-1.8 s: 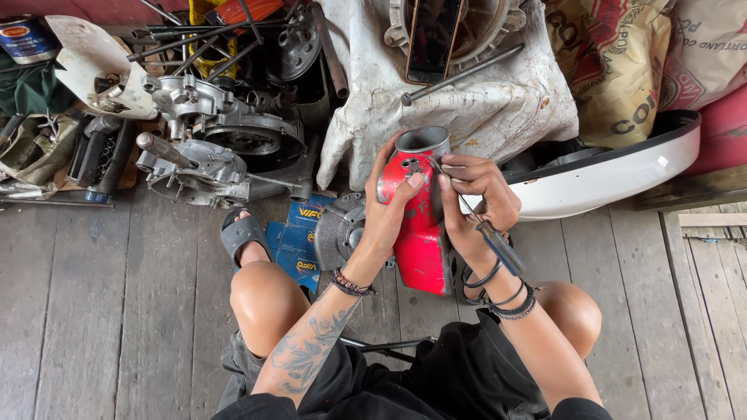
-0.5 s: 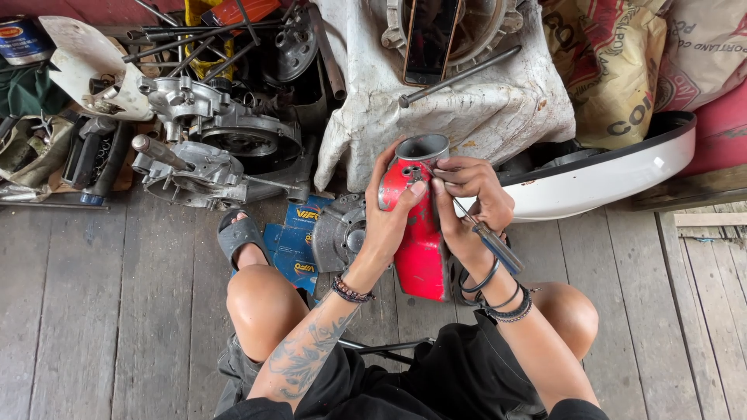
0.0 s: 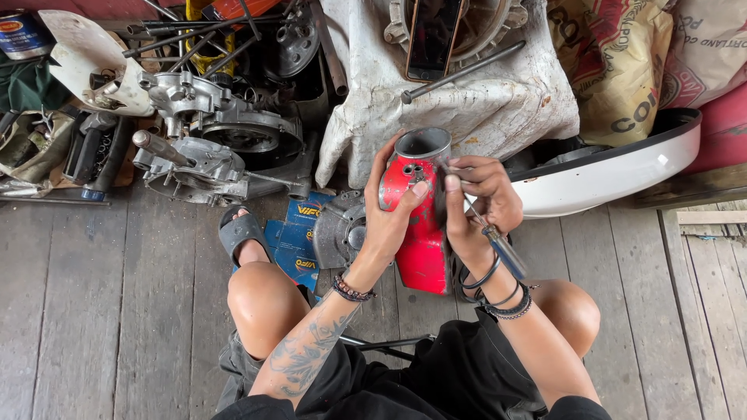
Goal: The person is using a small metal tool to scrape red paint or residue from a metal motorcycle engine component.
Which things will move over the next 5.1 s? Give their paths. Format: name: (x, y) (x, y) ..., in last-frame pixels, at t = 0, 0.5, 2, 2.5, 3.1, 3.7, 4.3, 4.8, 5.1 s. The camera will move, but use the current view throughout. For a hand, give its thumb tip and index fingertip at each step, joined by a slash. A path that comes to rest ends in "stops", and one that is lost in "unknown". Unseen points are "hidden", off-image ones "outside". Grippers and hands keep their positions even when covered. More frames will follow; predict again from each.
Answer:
red and gray metal housing: (420, 212) (418, 209) (423, 221) (423, 224) (421, 219) (417, 221) (411, 225) stops
screwdriver with dark blue handle: (487, 231) (530, 203) (531, 225) (518, 247) (520, 234) (501, 235) (486, 231) (489, 229) (495, 221)
left hand: (421, 181)/(399, 130) (428, 187)/(406, 123) (432, 192)/(426, 132) (443, 198)/(433, 133) (448, 201)/(431, 136) (442, 194)/(428, 136) (436, 189)/(426, 142) (445, 193)/(437, 149) (444, 194)/(435, 149)
right hand: (450, 171)/(461, 191) (466, 170)/(483, 186) (466, 190)/(488, 201) (464, 197)/(481, 212) (459, 189)/(477, 207) (451, 185)/(464, 203) (447, 184)/(457, 200) (448, 187)/(460, 202) (449, 190)/(464, 202)

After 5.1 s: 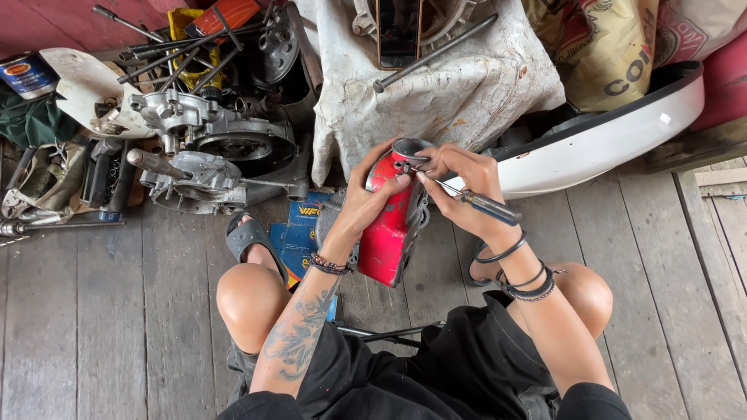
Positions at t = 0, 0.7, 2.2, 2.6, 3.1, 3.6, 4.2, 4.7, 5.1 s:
red and gray metal housing: (390, 213) (391, 208) (389, 207) (390, 201) (380, 198) (377, 196) (389, 199) stops
screwdriver with dark blue handle: (465, 196) (464, 198) (470, 223) (447, 238) (438, 238) (441, 238) (443, 219) stops
left hand: (412, 175)/(402, 132) (412, 174)/(402, 130) (365, 158)/(386, 151) (366, 165)/(378, 139) (355, 163)/(363, 118) (358, 161)/(363, 119) (360, 166)/(356, 133) (355, 157)/(357, 130) (369, 155)/(363, 112)
right hand: (417, 171)/(431, 181) (419, 162)/(431, 176) (414, 187)/(435, 201) (396, 195)/(415, 209) (391, 191)/(405, 207) (392, 187)/(409, 206) (391, 166)/(407, 189) (396, 165)/(416, 189) (397, 166)/(417, 188)

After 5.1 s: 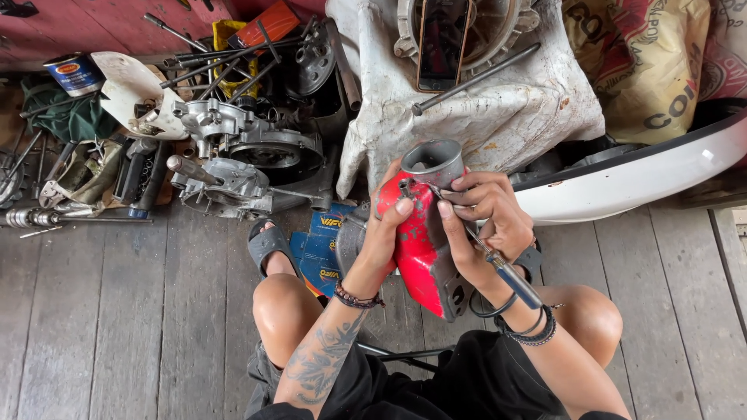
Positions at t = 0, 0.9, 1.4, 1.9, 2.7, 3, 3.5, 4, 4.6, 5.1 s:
screwdriver with dark blue handle: (488, 251) (492, 257) (491, 252) (485, 258) (478, 262) (501, 255) (475, 267) (471, 273) (472, 261) (471, 263)
left hand: (412, 184)/(404, 138) (404, 183)/(406, 142) (400, 189)/(397, 158) (408, 180)/(405, 143) (406, 176)/(401, 137) (415, 187)/(410, 138) (406, 185)/(404, 139) (406, 182)/(404, 144) (401, 191)/(405, 152) (402, 190)/(404, 152)
right hand: (441, 198)/(459, 222) (439, 206)/(457, 232) (443, 198)/(458, 221) (439, 205)/(454, 228) (433, 214)/(449, 234) (451, 205)/(466, 224) (435, 214)/(452, 236) (431, 223)/(445, 242) (430, 213)/(443, 231) (429, 212)/(442, 232)

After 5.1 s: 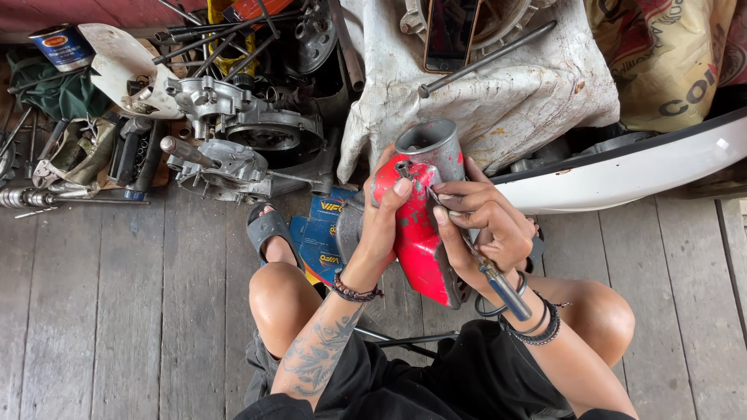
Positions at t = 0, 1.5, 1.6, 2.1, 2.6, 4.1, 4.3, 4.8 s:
screwdriver with dark blue handle: (480, 258) (475, 262) (474, 264) (481, 254) (483, 237) (486, 252) stops
left hand: (408, 178)/(410, 137) (409, 170)/(409, 140) (407, 171)/(406, 143) (411, 170)/(409, 140) (421, 170)/(405, 140) (410, 179)/(409, 135) (402, 183)/(404, 143) (413, 187)/(405, 139)
right hand: (437, 203)/(449, 224) (433, 207)/(449, 232) (433, 210)/(449, 234) (436, 199)/(449, 220) (445, 182)/(456, 201) (445, 197)/(458, 218) (439, 203)/(454, 226) (449, 200)/(465, 225)

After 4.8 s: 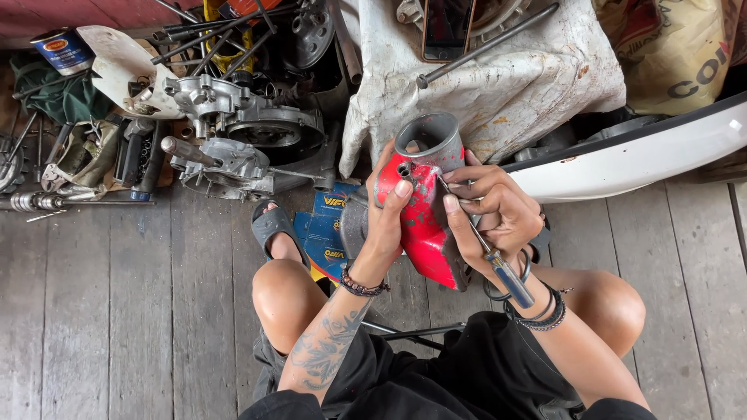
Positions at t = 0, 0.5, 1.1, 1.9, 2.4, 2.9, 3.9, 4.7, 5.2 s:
screwdriver with dark blue handle: (487, 247) (489, 244) (486, 241) (485, 255) (482, 254) (478, 260) (540, 251) (503, 250) (481, 262)
left hand: (412, 180)/(403, 131) (413, 174)/(408, 129) (416, 179)/(406, 130) (411, 176)/(408, 128) (410, 179)/(407, 135) (404, 176)/(404, 136) (381, 157)/(409, 141) (375, 157)/(421, 160) (378, 155)/(418, 148)
right hand: (448, 192)/(465, 217) (447, 188)/(463, 215) (450, 182)/(464, 208) (443, 200)/(461, 222) (442, 196)/(456, 220) (435, 200)/(453, 223) (510, 199)/(522, 207) (465, 224)/(471, 206) (445, 231)/(453, 230)

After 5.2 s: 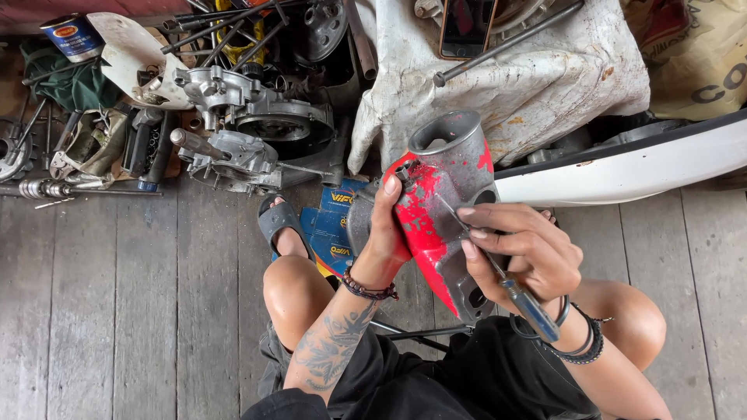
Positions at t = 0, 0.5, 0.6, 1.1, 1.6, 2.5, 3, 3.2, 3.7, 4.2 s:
screwdriver with dark blue handle: (500, 273) (498, 266) (500, 265) (502, 265) (506, 256) (501, 234) (509, 254) (505, 249) stops
left hand: (393, 156)/(433, 150) (396, 162)/(427, 153) (398, 161)/(427, 152) (409, 158)/(428, 153) (410, 163)/(421, 157) (446, 167)/(439, 138) (421, 163)/(418, 139) (424, 161)/(419, 141) (425, 159)/(423, 139) (433, 158)/(430, 134)
right hand: (462, 240)/(471, 238) (463, 233)/(472, 243) (464, 229)/(474, 239) (464, 226)/(474, 239) (462, 217)/(472, 229) (472, 190)/(477, 207) (473, 212)/(479, 229) (471, 204)/(478, 222) (464, 209)/(477, 227) (472, 206)/(483, 224)

